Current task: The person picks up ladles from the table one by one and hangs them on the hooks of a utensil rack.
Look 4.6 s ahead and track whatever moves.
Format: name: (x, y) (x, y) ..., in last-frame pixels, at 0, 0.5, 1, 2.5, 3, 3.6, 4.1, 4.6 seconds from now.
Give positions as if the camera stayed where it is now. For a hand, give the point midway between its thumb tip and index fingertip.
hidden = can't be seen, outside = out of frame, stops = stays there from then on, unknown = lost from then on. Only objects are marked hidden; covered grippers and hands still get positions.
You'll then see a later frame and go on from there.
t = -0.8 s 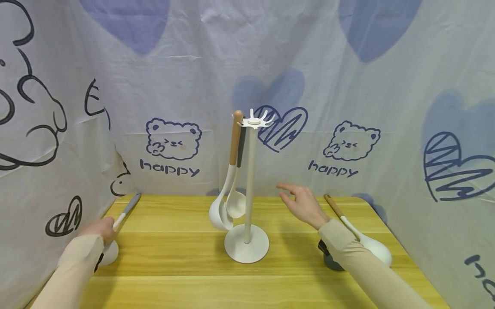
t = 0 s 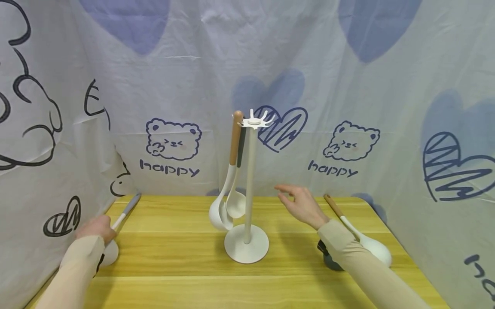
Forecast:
white ladle with gray handle: (116, 224) (120, 224) (119, 217) (144, 180) (154, 174) (167, 174) (179, 173) (189, 173)
left hand: (117, 229) (115, 230) (115, 228) (154, 197) (167, 188) (177, 190) (186, 190) (192, 189)
right hand: (273, 189) (273, 189) (273, 189) (268, 186) (266, 176) (263, 162) (270, 137) (271, 123)

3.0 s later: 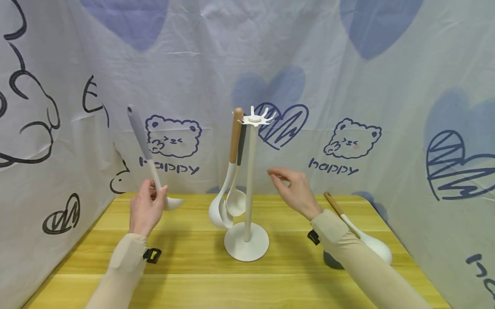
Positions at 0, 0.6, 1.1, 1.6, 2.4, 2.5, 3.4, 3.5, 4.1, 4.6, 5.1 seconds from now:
white ladle with gray handle: (154, 172) (167, 171) (179, 171) (189, 170) (206, 174) (207, 175) (213, 181) (213, 182) (217, 184) (219, 185) (223, 186)
left hand: (166, 186) (177, 187) (185, 188) (192, 187) (203, 191) (205, 191) (211, 197) (211, 198) (215, 201) (218, 202) (223, 203)
right hand: (266, 173) (264, 160) (270, 134) (271, 120) (268, 115) stops

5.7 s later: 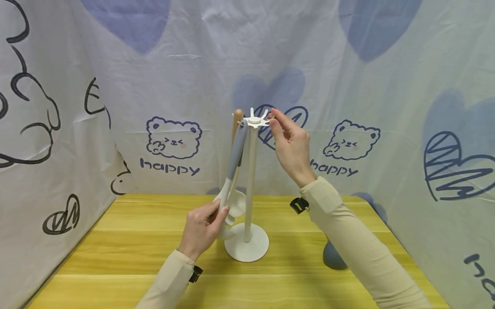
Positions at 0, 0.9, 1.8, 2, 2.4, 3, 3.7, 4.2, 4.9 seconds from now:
dark ladle with mint handle: (330, 249) (330, 249) (330, 249) (330, 249) (330, 249) (330, 249) (323, 223) (323, 223) (314, 219)
left hand: (227, 206) (216, 197) (201, 195) (200, 197) stops
right hand: (268, 116) (269, 119) (265, 166) (266, 177) (275, 188) (301, 203) (321, 220) (321, 223) (311, 223)

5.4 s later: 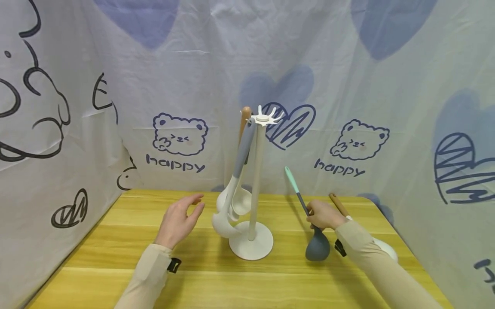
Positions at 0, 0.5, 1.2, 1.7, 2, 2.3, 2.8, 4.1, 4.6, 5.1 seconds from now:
dark ladle with mint handle: (306, 210) (300, 202) (295, 183) (295, 171) stops
left hand: (205, 197) (211, 192) (222, 190) (227, 175) (229, 163) (230, 149) (240, 125) (254, 113) (251, 108) (251, 109)
right hand: (302, 214) (295, 205) (289, 187) (287, 179) (287, 177) (286, 178) (286, 179) (289, 177) stops

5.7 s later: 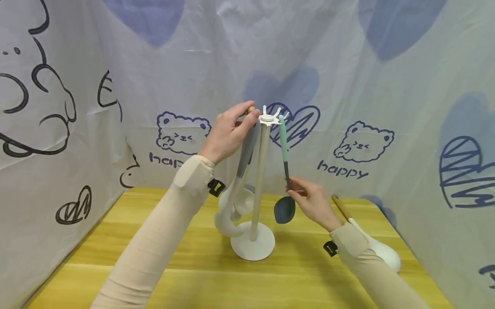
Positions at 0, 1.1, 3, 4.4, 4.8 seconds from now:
left hand: (256, 110) (255, 110) (233, 125) (227, 131) (229, 132)
right hand: (283, 183) (276, 191) unknown

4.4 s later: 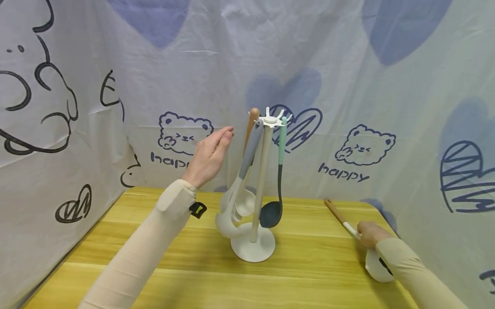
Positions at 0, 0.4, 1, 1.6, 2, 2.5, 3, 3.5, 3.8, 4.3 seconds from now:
white ladle with wooden handle: hidden hidden (346, 234) (337, 218) (331, 206) (326, 193) (315, 189) (307, 191) (306, 189) (299, 187)

